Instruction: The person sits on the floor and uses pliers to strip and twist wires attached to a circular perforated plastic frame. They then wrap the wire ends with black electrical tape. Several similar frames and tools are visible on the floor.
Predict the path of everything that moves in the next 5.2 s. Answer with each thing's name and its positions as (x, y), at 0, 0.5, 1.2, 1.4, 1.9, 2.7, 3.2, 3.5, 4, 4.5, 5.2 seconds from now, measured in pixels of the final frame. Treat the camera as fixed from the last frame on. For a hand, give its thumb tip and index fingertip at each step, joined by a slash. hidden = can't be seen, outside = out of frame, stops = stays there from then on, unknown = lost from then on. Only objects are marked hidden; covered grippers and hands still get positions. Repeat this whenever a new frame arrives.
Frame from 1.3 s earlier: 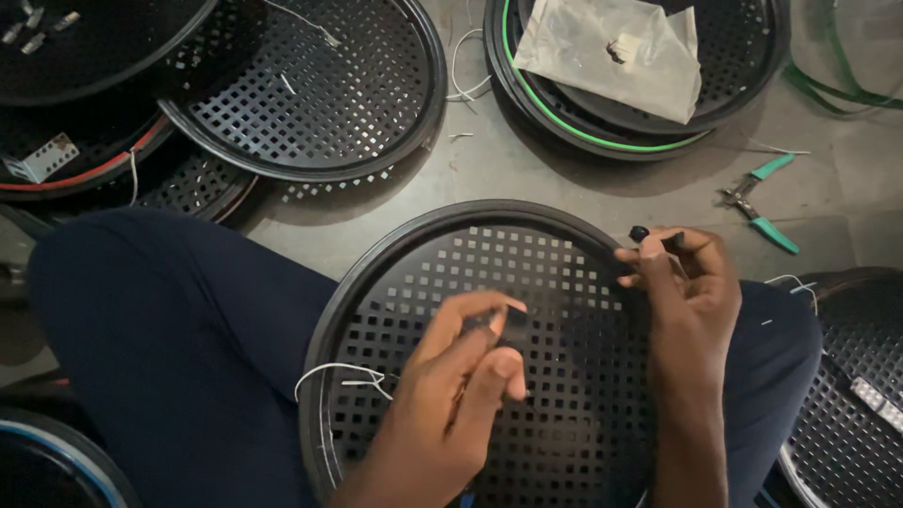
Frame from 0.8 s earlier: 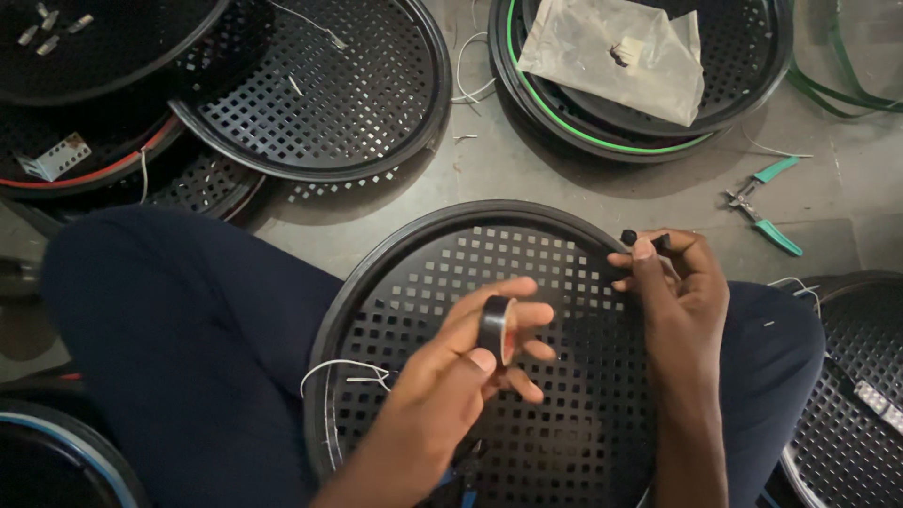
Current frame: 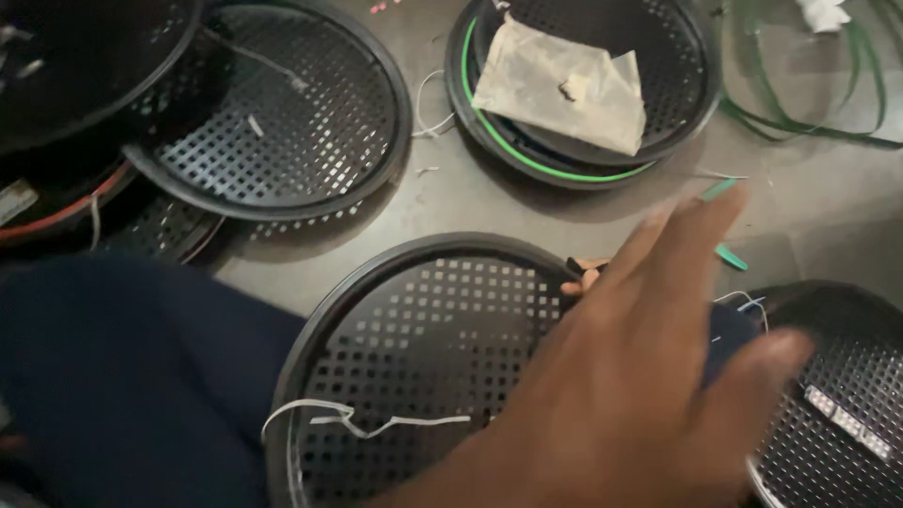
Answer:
short strip of black tape: (576, 267) (543, 263) hidden hidden hidden hidden hidden hidden (354, 368) (347, 373) (346, 373)
thin white wire: (360, 421) (360, 421) (346, 400) (335, 395) (300, 403) (268, 408) (250, 425) (225, 440) (226, 436) (229, 437) (235, 436)
left hand: (757, 346)/(696, 216) (405, 355)/(410, 334) (340, 422)/(350, 385) (342, 407)/(340, 379) (335, 396)/(329, 381) (324, 400)/(322, 389) (307, 407)/(303, 403) (301, 419)/(298, 415) (300, 415)/(300, 411) (307, 414)/(306, 415) (310, 424)/(315, 411)
right hand: (640, 275)/(638, 243) (562, 271)/(554, 262) (415, 393)/(413, 328) (378, 416)/(383, 351) (363, 398)/(375, 336) (358, 397)/(366, 350) (357, 399)/(372, 341) (365, 374)/(355, 345) (351, 390)/(357, 359) (345, 397)/(351, 357) (346, 401)/(351, 354)

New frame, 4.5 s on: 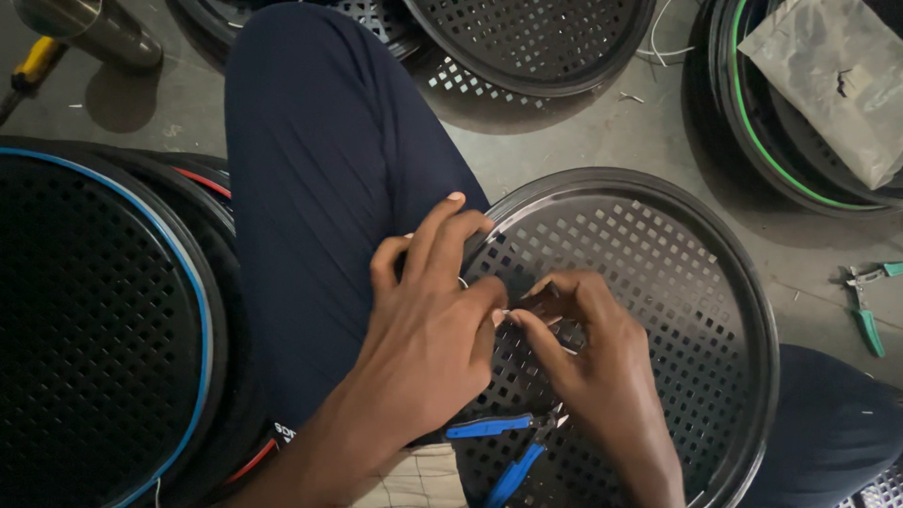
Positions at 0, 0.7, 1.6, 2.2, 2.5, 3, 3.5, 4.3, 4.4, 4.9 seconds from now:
short strip of black tape: (533, 299) (531, 299) (544, 299) (528, 300) (524, 301) (514, 320) (515, 323) (516, 327) (518, 327) (518, 314)
left hand: (497, 319)/(490, 317) (490, 328)/(499, 319) (499, 315)/(496, 313) (497, 317)/(495, 320) (500, 325)/(503, 318) (495, 322)/(491, 328) (493, 318)/(488, 321) (495, 314)/(499, 297) stops
right hand: (521, 319)/(543, 287) (521, 324)/(543, 284) (546, 315)/(554, 288) (521, 324)/(534, 283) (528, 326)/(538, 277) (533, 329)/(580, 230) (517, 328)/(522, 306) (518, 353)/(519, 321) (522, 351)/(520, 318) (528, 330)/(530, 309)

